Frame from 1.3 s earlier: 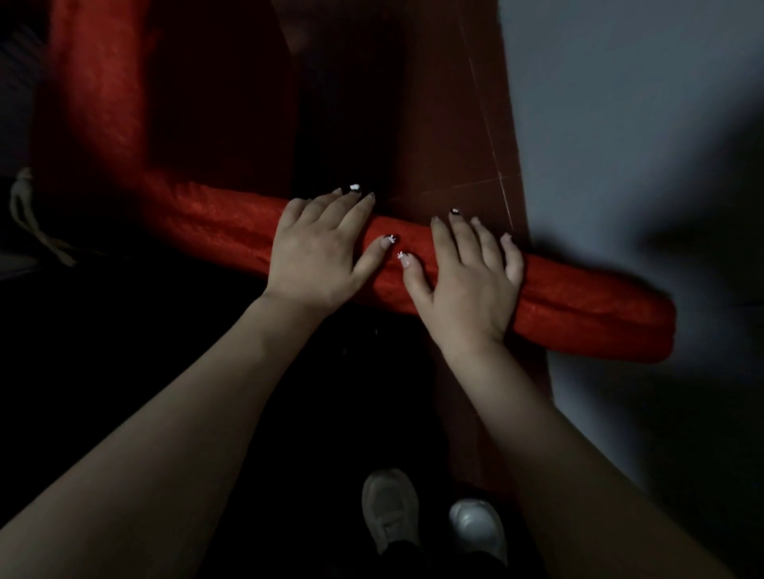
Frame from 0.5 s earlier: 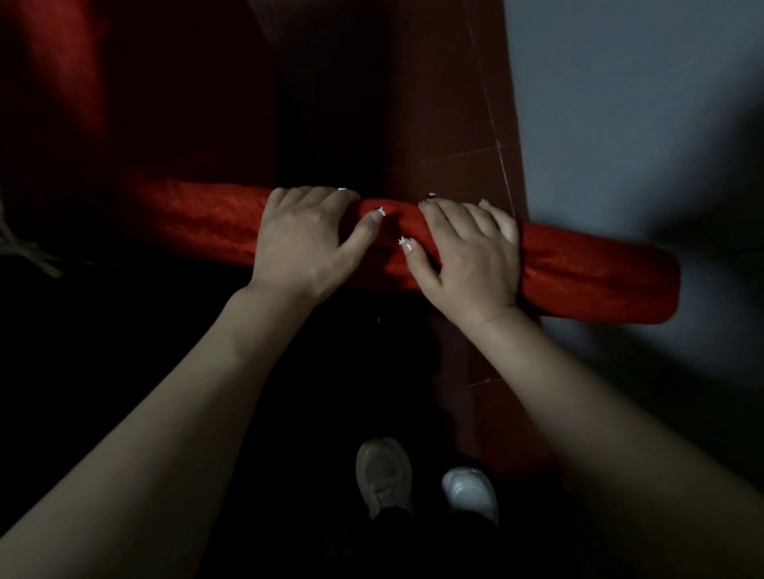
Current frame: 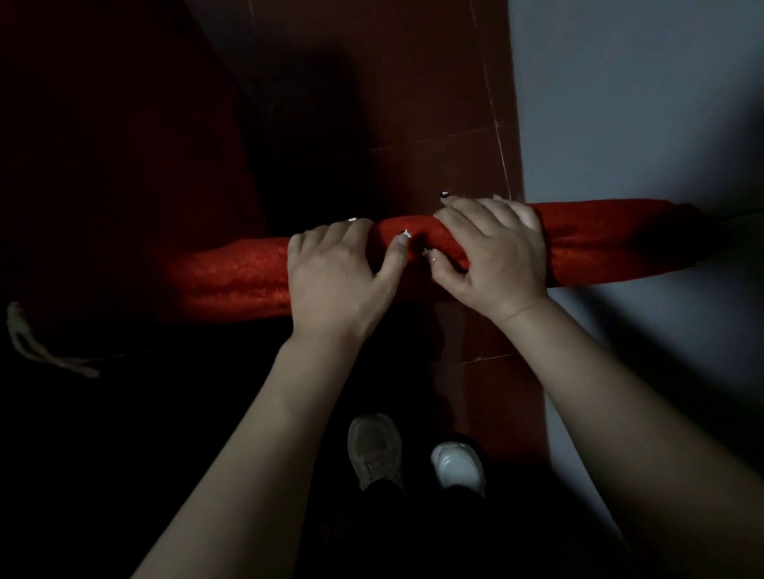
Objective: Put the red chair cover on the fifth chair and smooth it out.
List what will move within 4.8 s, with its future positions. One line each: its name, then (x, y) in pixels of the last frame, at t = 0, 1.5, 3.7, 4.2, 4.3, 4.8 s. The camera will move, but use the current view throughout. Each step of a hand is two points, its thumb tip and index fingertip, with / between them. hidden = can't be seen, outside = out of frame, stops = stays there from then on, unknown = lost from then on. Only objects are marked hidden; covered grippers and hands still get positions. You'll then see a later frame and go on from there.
red covered dining chair: (227, 281) (297, 297) hidden hidden hidden hidden
left hand: (406, 235)/(368, 221) (487, 247)/(463, 211) unknown
right hand: (430, 238)/(443, 208) (593, 260)/(609, 233) unknown

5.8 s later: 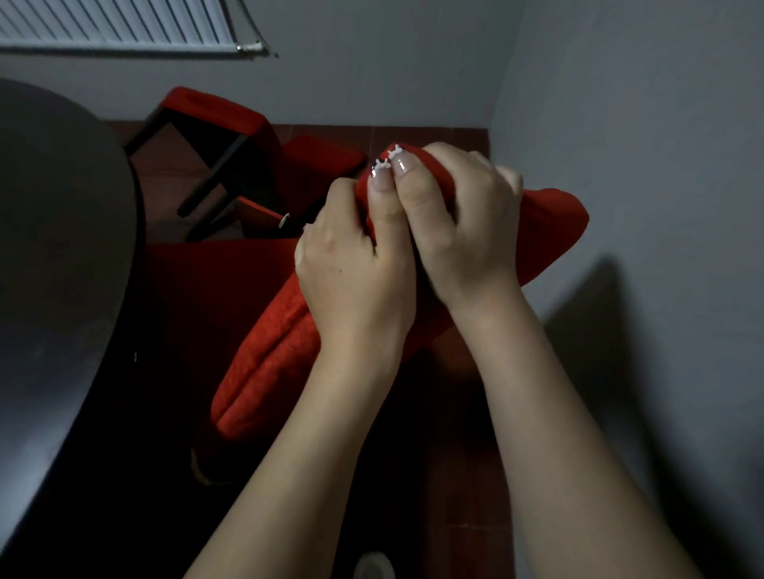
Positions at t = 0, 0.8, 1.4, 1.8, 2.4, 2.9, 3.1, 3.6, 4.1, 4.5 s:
red covered dining chair: (265, 358) (266, 364) (287, 363) (258, 390) (259, 461) (243, 518) (242, 531) (265, 547) (263, 555) (258, 552)
left hand: (365, 164)/(392, 211) (338, 147)/(382, 207) (387, 118)/(434, 166) (301, 210)/(363, 235) (250, 419)/(339, 381) outside/(183, 568) outside outside outside outside
right hand: (408, 141)/(395, 191) (393, 137)/(403, 205) (437, 101)/(434, 174) (368, 189)/(388, 243) (320, 319)/(357, 359) outside/(222, 535) outside/(174, 578) outside outside outside

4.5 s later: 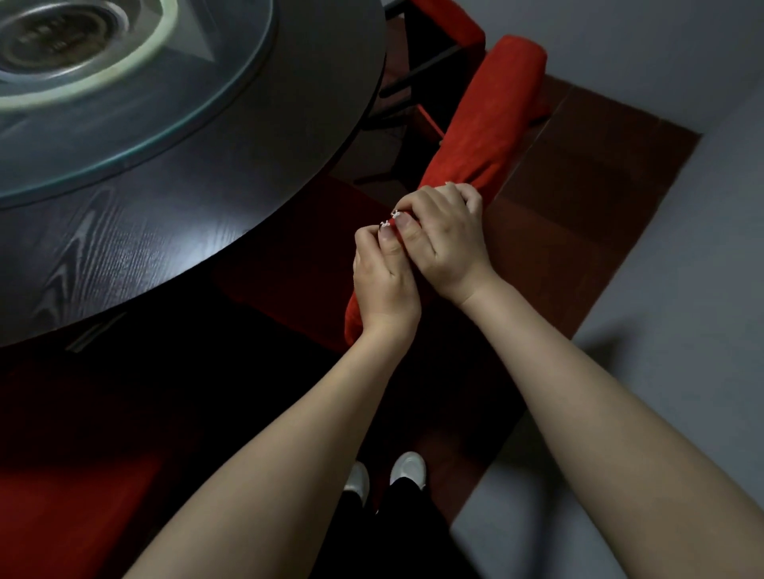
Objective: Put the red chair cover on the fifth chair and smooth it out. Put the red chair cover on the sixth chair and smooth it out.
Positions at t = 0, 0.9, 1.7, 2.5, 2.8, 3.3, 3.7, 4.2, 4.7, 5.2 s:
red covered dining chair: (352, 316) (436, 155) (436, 155) (436, 155) hidden hidden hidden hidden hidden hidden
left hand: (383, 222)/(395, 239) (495, 109)/(493, 113) (717, 30)/(714, 27) outside outside outside outside outside outside outside
right hand: (398, 207)/(399, 212) (556, 139)/(552, 125) outside outside outside outside outside outside outside outside

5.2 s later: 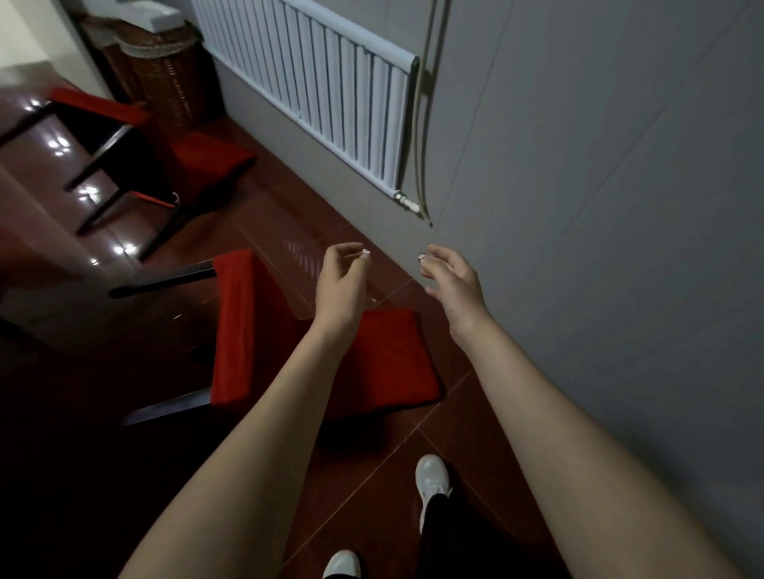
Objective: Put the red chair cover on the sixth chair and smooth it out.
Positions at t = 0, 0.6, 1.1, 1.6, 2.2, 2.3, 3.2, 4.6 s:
red covered dining chair: (275, 346) (275, 346) (275, 346) (275, 346) (346, 382) (349, 384) (344, 386) (339, 372)
left hand: (367, 251)/(365, 245) (401, 241)/(399, 238) (361, 291)/(363, 291) (368, 353)/(374, 357) (372, 389)/(368, 414) (371, 391)/(370, 414) (365, 396)/(364, 404) (395, 350)/(392, 364)
right hand: (421, 258)/(423, 246) (423, 249)/(420, 241) (395, 299)/(395, 299) (387, 362)/(388, 372) (381, 390)/(383, 409) (381, 391)/(384, 408) (380, 393)/(384, 408) (412, 348)/(416, 359)

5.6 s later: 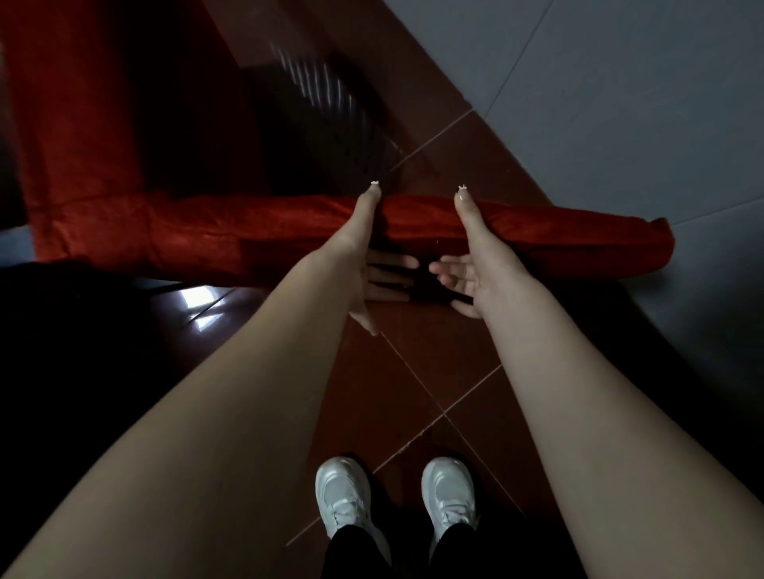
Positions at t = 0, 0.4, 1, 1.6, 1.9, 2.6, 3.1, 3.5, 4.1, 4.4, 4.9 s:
red covered dining chair: (233, 233) (236, 230) (234, 238) (233, 236) (230, 236) (206, 262) (208, 268) (214, 292) (239, 414) (252, 452) (242, 480)
left hand: (389, 185)/(416, 269) (384, 173)/(412, 260) (385, 203)/(391, 235) (402, 224)/(371, 173) (398, 225)/(368, 184) (382, 263)/(337, 249) (373, 262)/(336, 254) (374, 270)/(347, 265) (396, 337)/(373, 339) (415, 381)/(381, 349) (418, 421)/(385, 375)
right hand: (455, 187)/(434, 260) (459, 182)/(437, 253) (485, 188)/(451, 243) (420, 216)/(444, 173) (417, 221)/(444, 192) (400, 285)/(429, 262) (408, 283)/(430, 262) (415, 296)/(435, 273) (445, 341)/(458, 311) (452, 357)/(463, 318) (449, 406)/(469, 364)

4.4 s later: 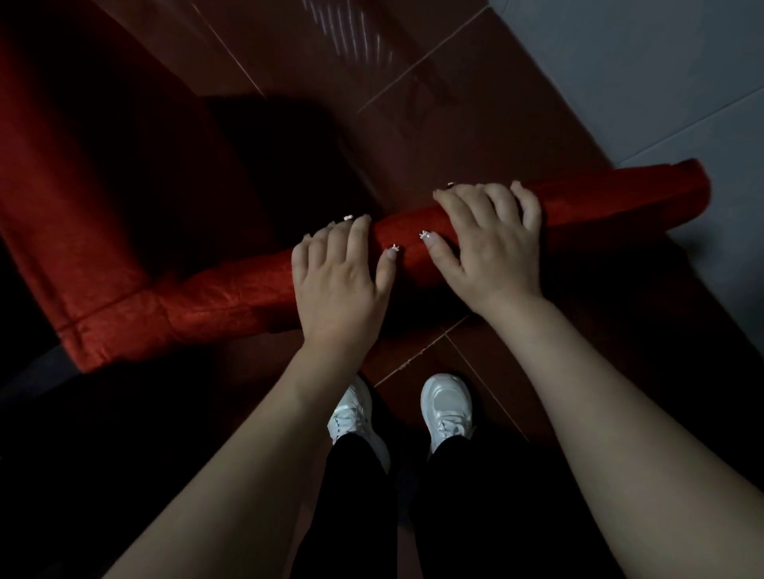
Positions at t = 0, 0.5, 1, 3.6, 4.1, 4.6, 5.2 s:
red covered dining chair: (227, 296) (218, 316) (233, 319) (479, 257) hidden hidden hidden
left hand: (390, 244)/(360, 220) (391, 283)/(364, 247) (411, 278)/(375, 251) outside/(695, 234) unknown
right hand: (429, 223)/(445, 190) (425, 272)/(449, 237) (446, 293)/(465, 249) unknown

